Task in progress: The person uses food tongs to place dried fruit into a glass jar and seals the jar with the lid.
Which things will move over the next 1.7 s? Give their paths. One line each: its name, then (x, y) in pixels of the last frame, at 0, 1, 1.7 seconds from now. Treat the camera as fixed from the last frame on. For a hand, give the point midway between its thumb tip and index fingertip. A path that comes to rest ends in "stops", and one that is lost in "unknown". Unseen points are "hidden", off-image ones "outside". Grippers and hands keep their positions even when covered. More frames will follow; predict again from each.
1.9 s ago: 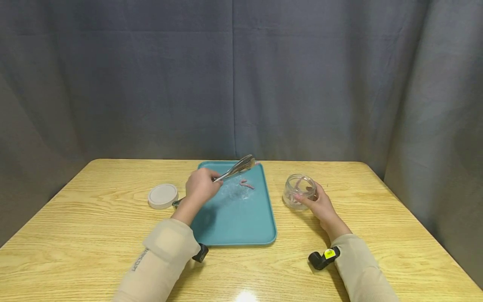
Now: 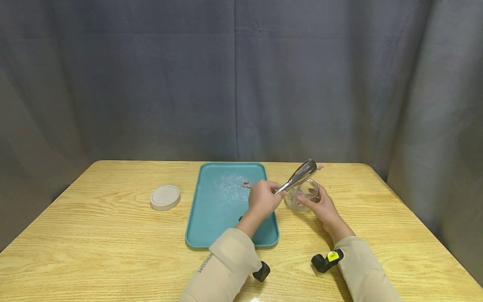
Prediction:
metal food tongs: (281, 189) (279, 193) (262, 181)
left hand: (284, 188) (280, 192) (267, 179)

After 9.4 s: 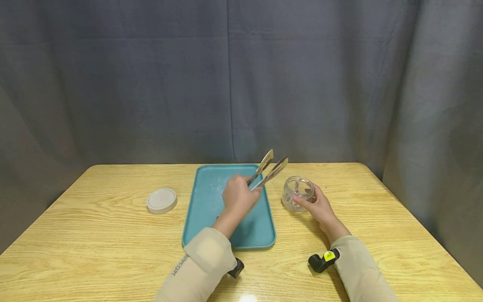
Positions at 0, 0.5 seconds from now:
metal food tongs: (255, 182) (222, 171)
left hand: (257, 182) (226, 171)

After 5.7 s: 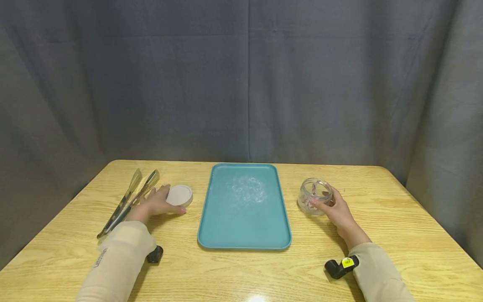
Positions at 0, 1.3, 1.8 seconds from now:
white jar lid: (179, 195) (177, 188) (179, 183)
left hand: (182, 193) (182, 186) (183, 181)

